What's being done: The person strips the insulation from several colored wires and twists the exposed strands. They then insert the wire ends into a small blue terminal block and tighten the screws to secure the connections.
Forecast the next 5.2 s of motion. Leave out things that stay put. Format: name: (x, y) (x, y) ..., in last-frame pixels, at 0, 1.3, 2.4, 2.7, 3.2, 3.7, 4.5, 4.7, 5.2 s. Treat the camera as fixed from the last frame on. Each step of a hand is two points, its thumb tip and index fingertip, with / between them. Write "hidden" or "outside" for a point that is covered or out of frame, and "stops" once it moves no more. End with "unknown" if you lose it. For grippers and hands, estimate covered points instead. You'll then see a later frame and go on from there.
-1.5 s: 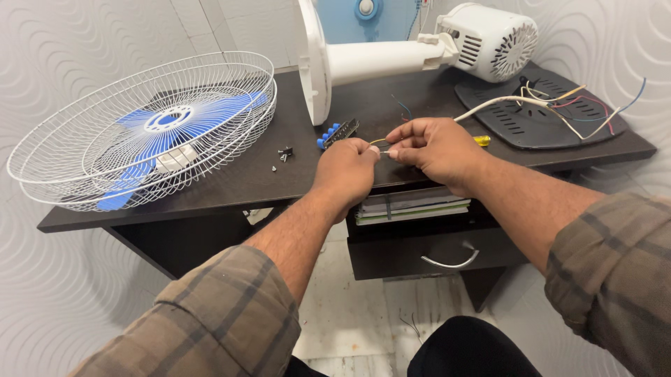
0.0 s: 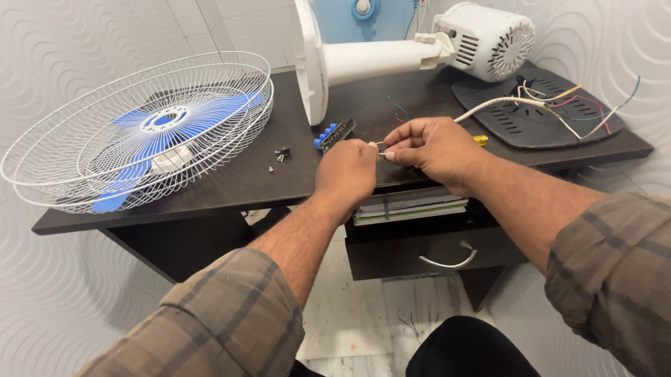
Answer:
small beige wire sleeve: hidden hidden hidden hidden hidden (337, 153) (346, 158) (351, 154) (364, 140)
left hand: (372, 146)/(374, 164) (369, 149)/(367, 156) (374, 148)/(373, 162) (372, 148)/(373, 160) (368, 157)/(361, 155) (322, 153)/(319, 155) (339, 160)/(335, 163) (342, 153)/(338, 155) (356, 143)/(358, 150)
right hand: (391, 157)/(389, 145) (407, 131)/(421, 119) (398, 144)/(394, 127) (394, 150)/(391, 142) (396, 137)/(396, 134) (410, 128)/(406, 124) (406, 131)/(403, 127) (405, 131)/(403, 127) (404, 138)/(400, 132)

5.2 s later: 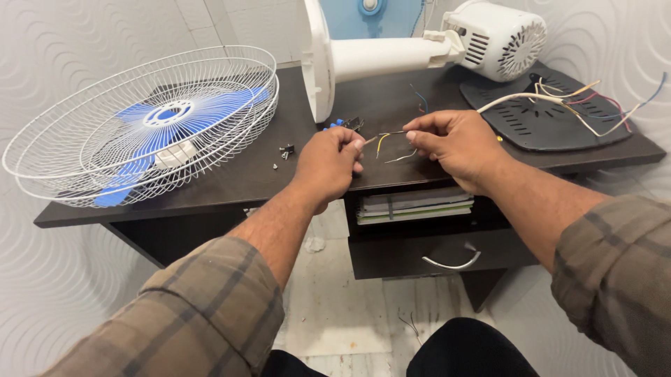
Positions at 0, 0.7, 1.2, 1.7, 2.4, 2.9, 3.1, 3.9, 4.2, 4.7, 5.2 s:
small beige wire sleeve: (369, 140) (370, 142) (369, 141) (369, 143) (375, 144) (378, 143) (381, 146) (384, 141) (383, 144) (388, 148) (387, 148)
left hand: (361, 144)/(363, 150) (362, 144)/(364, 151) (361, 144)/(363, 149) (360, 140)/(364, 139) (368, 148)/(372, 146) (371, 151)/(375, 147) (373, 152)/(377, 150) (377, 152)/(377, 148) (375, 150)/(375, 152) stops
right hand: (410, 138)/(405, 132) (408, 143)/(405, 139) (408, 144)/(405, 140) (405, 147)/(402, 144) (405, 146)/(402, 143) (405, 147)/(402, 143) (405, 147)/(400, 145) (406, 144)/(403, 140) (406, 147)/(402, 141) (399, 150)/(397, 147) (401, 151)/(400, 148)

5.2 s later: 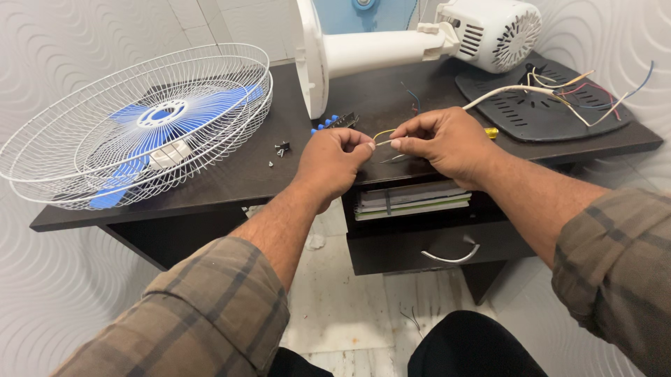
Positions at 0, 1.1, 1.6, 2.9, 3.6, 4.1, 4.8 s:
right hand: (396, 146)/(395, 143) (396, 149)/(395, 146) (397, 148)/(390, 130) (394, 146)/(390, 140) (396, 145)/(391, 140) (432, 116)/(437, 109) (413, 121)/(412, 120)

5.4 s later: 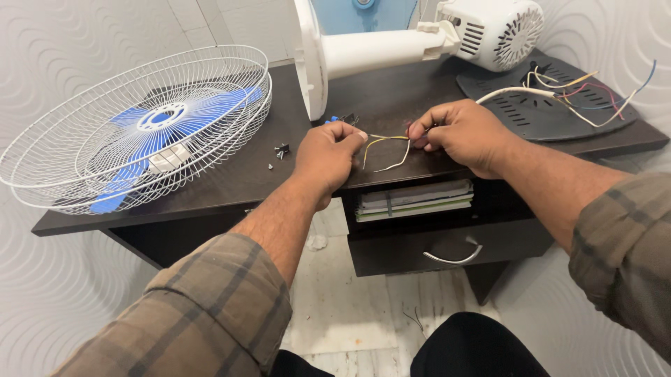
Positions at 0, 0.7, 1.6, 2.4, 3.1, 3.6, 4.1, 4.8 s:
terminal block with blue buttons: (342, 119) (342, 119) (342, 119) (342, 119) (342, 119) (333, 128) (335, 132) (346, 145)
small beige wire sleeve: (376, 136) (377, 137) (380, 141) (388, 145) (391, 130) (393, 130) (388, 124) (386, 124)
left hand: (364, 136)/(364, 144) (364, 137)/(365, 145) (371, 142)/(371, 148) (382, 147)/(381, 152) (376, 142)/(384, 144) (324, 143)/(319, 130) (329, 151)/(309, 119) (369, 165)/(333, 158)
right hand: (426, 137)/(415, 139) (409, 147)/(411, 138) (413, 134)/(424, 124) (413, 131)/(427, 119) (433, 127)/(428, 104) (426, 130)/(428, 116) (429, 128)/(420, 115) (428, 135)/(417, 115)

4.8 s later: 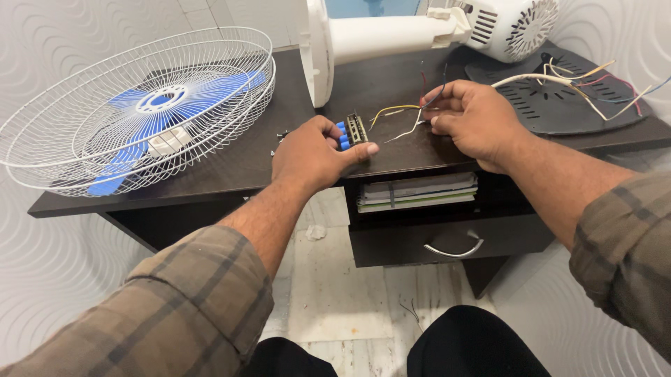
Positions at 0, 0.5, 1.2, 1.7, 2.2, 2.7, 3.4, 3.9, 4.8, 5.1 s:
white cable with colored wires: (501, 82) (503, 82) (503, 76) (496, 81) (496, 81) (491, 84) (490, 87) stops
terminal block with blue buttons: (352, 132) (357, 123) (353, 126) (350, 128) (356, 137) (351, 135) (369, 126) (369, 138) stops
left hand: (374, 155)/(337, 147) (376, 131)/(369, 120) (400, 133)/(395, 129) (362, 137)/(332, 98) (359, 157)/(346, 121) (356, 153)/(343, 123) (367, 147)/(357, 125) (374, 165)/(358, 132) (372, 158)/(352, 133) (372, 155)/(355, 130)
right hand: (435, 126)/(424, 105) (432, 119)/(424, 104) (410, 136)/(400, 122) (411, 129)/(406, 123) (410, 131)/(408, 125) (395, 119)/(390, 117) (395, 127)/(389, 124) (388, 139)/(382, 137) (390, 136)/(387, 134) (391, 134)/(387, 132)

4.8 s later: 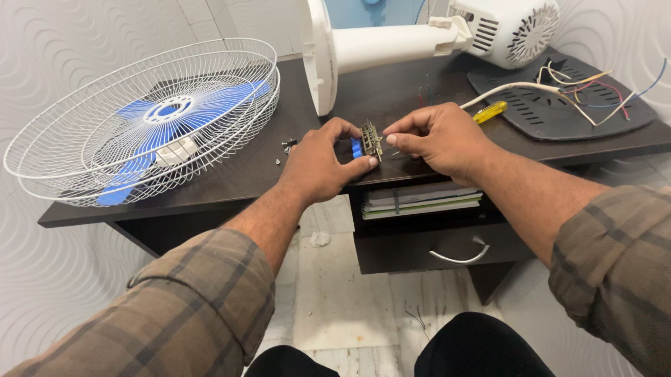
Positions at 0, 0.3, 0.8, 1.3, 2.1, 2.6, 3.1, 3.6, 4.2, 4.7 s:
white cable with colored wires: (486, 93) (487, 94) (486, 92) (492, 90) (494, 93) (489, 94) (488, 95) (487, 95) (488, 96) (500, 89)
terminal block with blue buttons: (367, 142) (367, 142) (370, 145) (355, 137) (349, 128) (361, 125) (359, 124) (361, 124) (356, 118) (362, 115)
left hand: (374, 165)/(354, 139) (374, 162)/(356, 136) (369, 163)/(368, 139) (356, 149)/(355, 131) (351, 146)/(339, 118) (362, 149)/(351, 115) (359, 147)/(348, 116) (359, 147)/(350, 116) (355, 139)/(345, 112) (361, 142)/(352, 106)
right hand: (392, 142)/(388, 140) (393, 141)/(389, 139) (393, 141)/(389, 138) (396, 138)/(393, 134) (401, 112)/(397, 110) (392, 121)/(393, 112) (393, 120)/(394, 119) (392, 122)/(393, 120) (395, 118)/(396, 116) (400, 101)/(403, 100)

